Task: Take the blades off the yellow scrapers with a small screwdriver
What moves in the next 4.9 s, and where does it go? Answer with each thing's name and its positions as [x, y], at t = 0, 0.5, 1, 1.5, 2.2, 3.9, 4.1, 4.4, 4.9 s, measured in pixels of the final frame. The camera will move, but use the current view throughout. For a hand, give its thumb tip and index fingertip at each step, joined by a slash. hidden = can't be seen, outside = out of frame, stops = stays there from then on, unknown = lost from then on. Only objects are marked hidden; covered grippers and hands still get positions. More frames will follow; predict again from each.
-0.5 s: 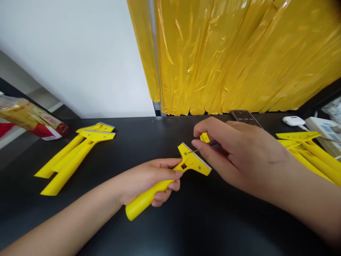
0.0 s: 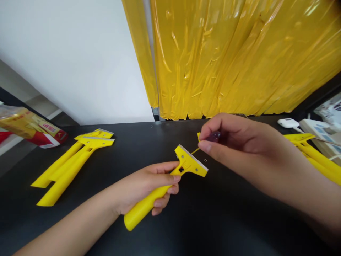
small red-handled screwdriver: [207, 140] hidden hidden hidden hidden hidden [240, 157] [217, 157] [211, 158]
yellow scraper: [161, 190] [170, 164] [173, 166] [174, 156] [167, 160] [293, 190] [293, 190] hidden hidden
yellow scraper: [72, 171] [72, 171] [72, 171] [72, 171] [72, 171] [124, 152] [148, 183] [157, 190] [161, 190]
blade with yellow clamp plate: [192, 161] [186, 153] [189, 154] [219, 139] stops
blade with yellow clamp plate: [99, 142] [99, 142] [99, 142] [99, 142] [99, 142] [127, 117] [165, 142] [177, 153] [180, 152]
left hand: [183, 177]/[185, 174] [171, 169]/[179, 152] [173, 170]/[177, 156] [164, 169]/[181, 151] [163, 173]/[183, 158] [133, 132]/[123, 126] [167, 151]/[165, 150] [178, 159]/[176, 165] [184, 168]/[181, 169]
right hand: [204, 143]/[203, 145] [191, 162]/[200, 175] [195, 167]/[204, 175] [222, 148]/[234, 155] [193, 162]/[194, 169] unknown

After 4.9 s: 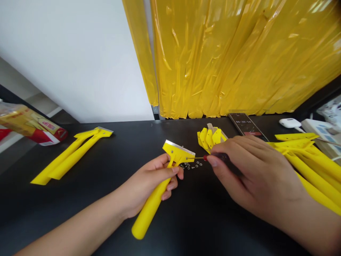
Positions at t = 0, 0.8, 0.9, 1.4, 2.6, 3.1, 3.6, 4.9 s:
small red-handled screwdriver: [210, 158] [213, 152] [220, 148] [218, 146] [206, 154] stops
yellow scraper: [159, 189] [166, 183] [165, 186] [163, 187] [162, 189] [163, 194] [165, 197] [165, 197]
blade with yellow clamp plate: [179, 151] [185, 147] [186, 148] [188, 150] [188, 153] [192, 158] [197, 164] [197, 165]
left hand: [182, 167]/[180, 168] [183, 167]/[183, 164] [183, 165]/[184, 165] [180, 166]/[180, 168] [180, 165]/[181, 163] [185, 173]/[186, 174] [189, 176]/[193, 178] [188, 176]/[190, 180]
right hand: [211, 161]/[216, 163] [220, 153]/[213, 150] [221, 148]/[213, 144] [215, 142]/[208, 136] [214, 150]/[204, 147] [210, 151]/[203, 152] [217, 157]/[207, 161] [209, 152]/[196, 142]

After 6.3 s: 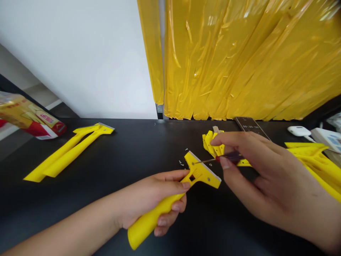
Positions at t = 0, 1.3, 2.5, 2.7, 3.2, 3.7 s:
small red-handled screwdriver: [220, 159] hidden [213, 157] [219, 155] [214, 154] [219, 151]
yellow scraper: [167, 203] [175, 165] [179, 166] [178, 166] [179, 165] [177, 162]
blade with yellow clamp plate: [203, 170] [194, 154] [222, 139] stops
left hand: [193, 183]/[198, 184] [169, 170]/[175, 154] [171, 174]/[180, 158] [170, 174]/[179, 158] [170, 173]/[180, 157] [169, 171]/[177, 155]
right hand: [224, 160]/[212, 152] [198, 163]/[214, 173] [219, 163]/[210, 159] [223, 162]/[214, 157] [221, 159]/[214, 154] [221, 158]/[213, 152]

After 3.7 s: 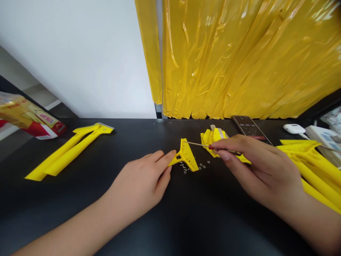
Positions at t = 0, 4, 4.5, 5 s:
small red-handled screwdriver: [215, 148] [244, 166] [229, 161] [227, 158]
yellow scraper: [175, 160] [265, 172] stops
yellow scraper: [76, 149] [156, 193] [158, 195] [158, 191]
blade with yellow clamp plate: [105, 128] [179, 146] [183, 149] [180, 146]
left hand: [168, 168]/[176, 153] [172, 168]/[175, 159] [178, 172]/[179, 164] [177, 169]/[178, 185]
right hand: [217, 154]/[209, 149] [252, 172]/[238, 162] [234, 166]/[229, 163] [235, 163]/[231, 163]

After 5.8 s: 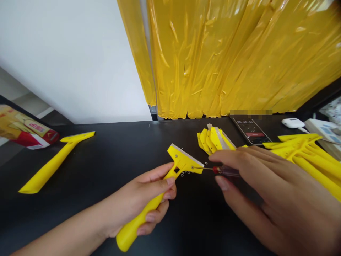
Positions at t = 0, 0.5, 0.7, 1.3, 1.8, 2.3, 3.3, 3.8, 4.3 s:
small red-handled screwdriver: [217, 170] [207, 169] [208, 170] [213, 169] [214, 166] [213, 165] [210, 167] [211, 165] [191, 161]
yellow scraper: [157, 201] [156, 200] [156, 200] [155, 203] [155, 203] [155, 203] [157, 209] stops
blade with yellow clamp plate: [186, 159] [184, 158] [185, 159] [184, 159] [184, 160] [184, 160] [187, 164] [188, 165] [190, 169]
left hand: [179, 178]/[175, 185] [180, 177]/[176, 182] [180, 178]/[176, 184] [179, 178]/[176, 184] [179, 179]/[175, 185] [178, 180]/[176, 185] [182, 185]/[183, 182] [183, 188]/[186, 185] [183, 187]/[181, 190]
right hand: [222, 177]/[209, 165] [216, 172]/[210, 164] [217, 170]/[210, 161] [219, 174]/[204, 163] [222, 171]/[212, 165] [221, 169]/[210, 162] [214, 172]/[209, 175] [210, 171]/[220, 170] [198, 165]/[202, 166]

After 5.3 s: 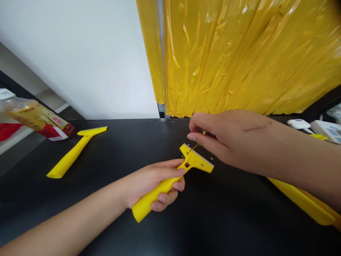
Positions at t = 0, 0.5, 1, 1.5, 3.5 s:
small red-handled screwdriver: [198, 144] [201, 138] [216, 131] hidden [244, 135]
yellow scraper: [166, 186] [165, 187] [165, 186] [171, 162] [165, 174]
blade with yellow clamp plate: [197, 158] [197, 159] [197, 158] [190, 153] [223, 134]
left hand: [187, 170]/[190, 169] [188, 172]/[189, 171] [186, 172]/[190, 168] [168, 166]/[183, 150] [176, 151]/[176, 159]
right hand: [196, 140]/[200, 137] [201, 139]/[199, 138] [210, 134]/[212, 136] unknown

